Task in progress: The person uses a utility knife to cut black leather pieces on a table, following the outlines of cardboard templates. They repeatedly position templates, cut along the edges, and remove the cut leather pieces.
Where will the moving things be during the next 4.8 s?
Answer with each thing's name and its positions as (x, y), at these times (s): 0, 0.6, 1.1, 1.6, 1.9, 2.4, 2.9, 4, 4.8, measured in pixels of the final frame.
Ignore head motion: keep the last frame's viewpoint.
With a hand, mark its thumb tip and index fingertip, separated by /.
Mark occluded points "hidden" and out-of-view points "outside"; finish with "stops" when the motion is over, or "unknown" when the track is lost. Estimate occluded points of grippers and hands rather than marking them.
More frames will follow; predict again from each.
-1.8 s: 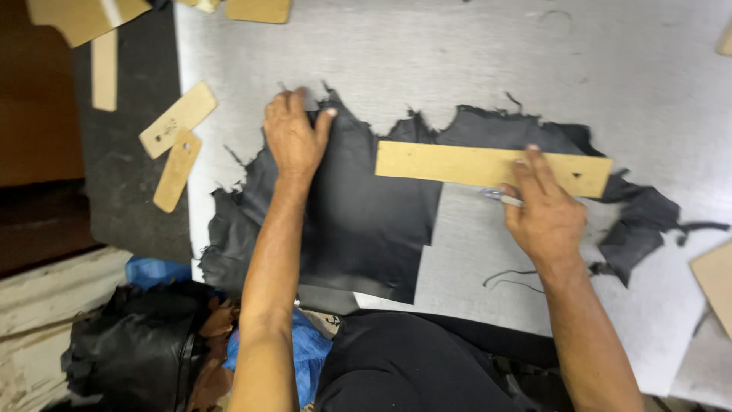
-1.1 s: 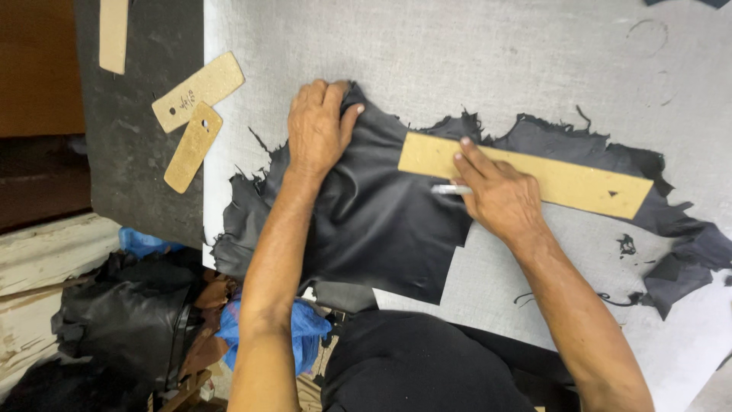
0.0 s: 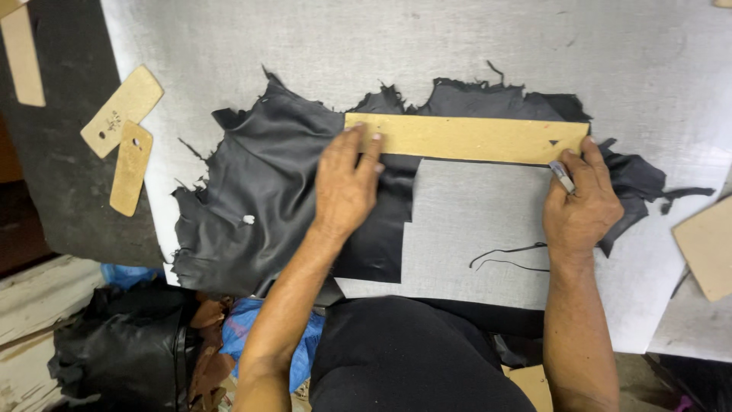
long yellow cardboard strip template: (467, 140) (429, 143) (436, 142) (466, 132) (462, 129) (456, 125) (406, 135) (408, 148) (422, 143)
silver utility knife: (563, 177) (432, 130) (369, 113) (608, 146) (576, 135) (567, 153) hidden (313, 172) (463, 170)
small crumpled black leather scrap: hidden hidden hidden hidden hidden (622, 165) (533, 284) hidden hidden
left hand: (378, 167)/(377, 134) (413, 203)/(405, 150) (412, 197)/(405, 153) (452, 188)/(449, 147) (523, 172)/(554, 133) (518, 160)/(556, 127) (390, 142)/(404, 138) (384, 136)/(398, 143) (365, 139)/(409, 137)
right hand: (569, 170)/(571, 159) (453, 142)/(445, 123) (395, 132)/(380, 110) (629, 163)/(629, 156) (570, 153)/(576, 147) (561, 172)/(568, 173) (586, 294)/(589, 300) (310, 175)/(315, 174) (389, 177)/(378, 160)

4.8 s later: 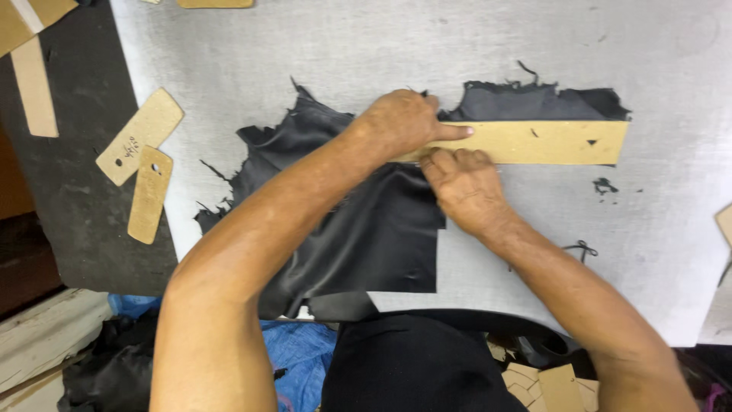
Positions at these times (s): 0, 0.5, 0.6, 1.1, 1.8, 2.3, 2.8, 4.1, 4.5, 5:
long yellow cardboard strip template: (509, 142) (500, 127) (503, 108) outside stops
silver utility knife: (530, 165) (632, 154) (636, 158) (561, 118) outside (673, 129) (577, 117) (509, 158) outside (639, 136)
large ragged black leather hide: (343, 223) (343, 223) (343, 223) (345, 220) (347, 218) (343, 208) (343, 208) (372, 192) (502, 174) (505, 150)
long jagged black leather offcut: hidden hidden hidden (555, 93) (555, 93) (555, 93) (512, 108) hidden hidden hidden
left hand: (416, 141)/(465, 135) (401, 138)/(445, 113) (401, 130)/(429, 94) (406, 134)/(401, 118) (414, 113)/(408, 106) (460, 117)/(450, 111) (351, 24)/outside (342, 93)/(321, 94) (481, 65)/(453, 31) (519, 163)/(503, 105)
right hand: (447, 180)/(433, 163) (662, 162)/(661, 153) (629, 158)/(647, 142) (588, 126)/(582, 116) (480, 62)/(455, 58) (646, 122)/(698, 87) (591, 116)/(600, 109) (508, 169)/(521, 170) (699, 156)/(716, 159) (658, 127)/(677, 133)

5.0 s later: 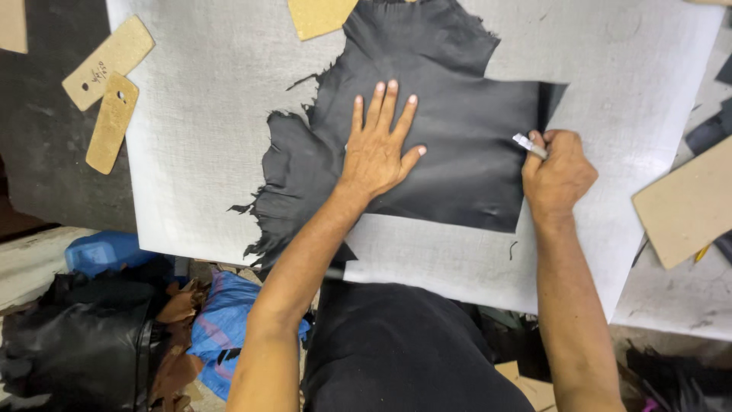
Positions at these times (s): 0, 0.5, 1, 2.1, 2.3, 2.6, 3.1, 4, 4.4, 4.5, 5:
silver utility knife: (531, 145) (580, 103) (612, 129) stops
large ragged black leather hide: (417, 137) (404, 135) (410, 126) (447, 154) stops
left hand: (430, 152)/(416, 96) (473, 208)/(465, 149) (367, 162)/(346, 118) outside outside outside (331, 223)/(338, 204) (447, 241)/(448, 226) (421, 230)/(422, 221) (424, 232)/(425, 224) (456, 244)/(457, 237)
right hand: (541, 135)/(553, 140) (554, 136)/(596, 115) (397, 174)/(417, 132) (351, 122)/(378, 79) (368, 117)/(400, 73) (375, 136)/(413, 89) (348, 243)/(422, 270) (701, 79)/outside outside outside (652, 148)/(673, 124)

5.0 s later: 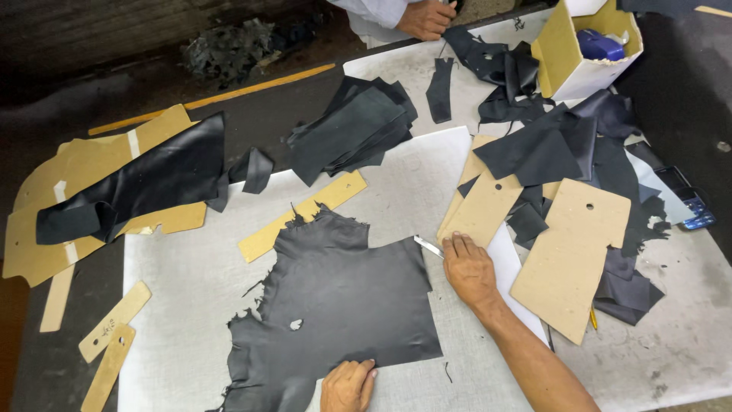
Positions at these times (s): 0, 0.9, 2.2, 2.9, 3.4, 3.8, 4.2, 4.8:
wide notched cardboard template: (572, 257) (572, 257) (637, 257) (628, 276) (625, 280) (651, 294) (636, 291) (403, 303)
curved tapered cardboard template: (461, 192) (461, 192) (432, 161) (436, 169) (432, 169) (427, 216) stops
narrow notched cardboard template: (483, 208) (479, 226) (502, 215) stops
left hand: (374, 369)/(371, 361) (379, 369)/(373, 361) (409, 201)/(392, 180) (413, 205)/(398, 184) (409, 204)/(395, 184) (408, 211)/(395, 181) (318, 368)/(318, 343) outside/(250, 409)
right hand: (449, 252)/(448, 236) (473, 282)/(464, 271) (557, 228)/(571, 217) (605, 284)/(634, 270) (587, 335)/(644, 332) (612, 342)/(633, 338) (630, 369)/(655, 340) (464, 315)/(463, 299)

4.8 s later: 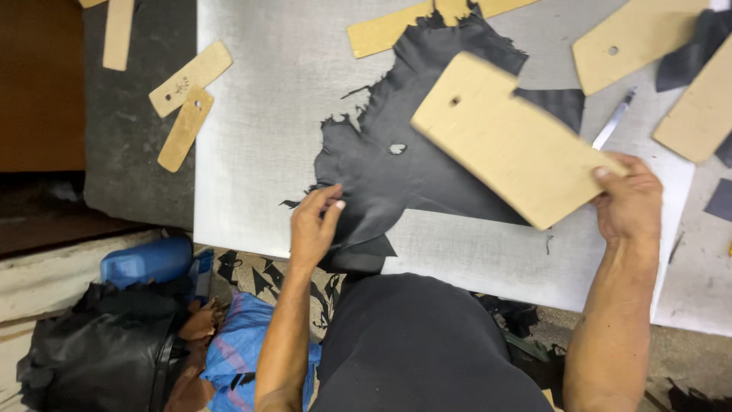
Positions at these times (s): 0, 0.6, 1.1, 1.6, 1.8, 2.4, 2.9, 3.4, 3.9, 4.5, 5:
large ragged black leather hide: (423, 154) (423, 154) (423, 154) (423, 154) (423, 154) (410, 165) (415, 178) stops
wide notched cardboard template: (515, 140) (467, 210) (470, 139) (463, 126) (462, 121) (463, 130) (463, 130) (458, 164) (451, 169) (448, 164) (464, 158)
left hand: (341, 201)/(340, 184) (387, 212)/(379, 192) (387, 120)/(381, 99) (391, 117)/(391, 93) (393, 123)/(391, 96) (286, 198)/(270, 193) (301, 211)/(292, 210) (362, 178)/(361, 156) (375, 172)/(371, 149) (372, 168)/(372, 148) (371, 166)/(372, 146)
right hand: (600, 170)/(606, 154) (541, 184)/(543, 168) (545, 114)/(574, 95) (538, 135)/(553, 124) (528, 140)/(544, 122) (536, 222)/(550, 225) (522, 228)/(528, 233) (519, 193)/(531, 177) (508, 194)/(524, 176) (511, 191)/(525, 174) (520, 191)/(533, 175)

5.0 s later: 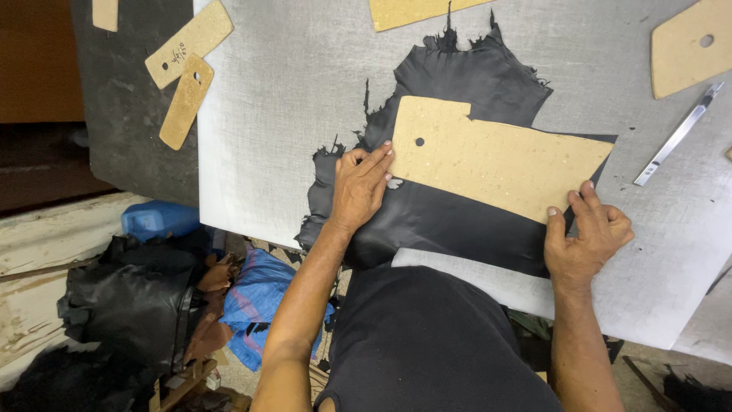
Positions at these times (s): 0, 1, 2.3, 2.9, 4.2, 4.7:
silver utility knife: (679, 134) (670, 133) (488, 132) (467, 151) (602, 188) (585, 185)
wide notched cardboard template: (494, 159) (495, 173) (482, 183) (490, 188) (461, 181) (458, 177)
left hand: (388, 173)/(392, 152) (458, 180)/(444, 130) (456, 197)/(446, 126) (444, 195)/(446, 126) (465, 182)/(484, 133) (537, 217)/(576, 170)
right hand: (552, 213)/(571, 198) (638, 146)/(649, 134) (505, 140)/(496, 124) (458, 163)/(462, 154) (623, 200)/(622, 192) (583, 196)/(592, 192)

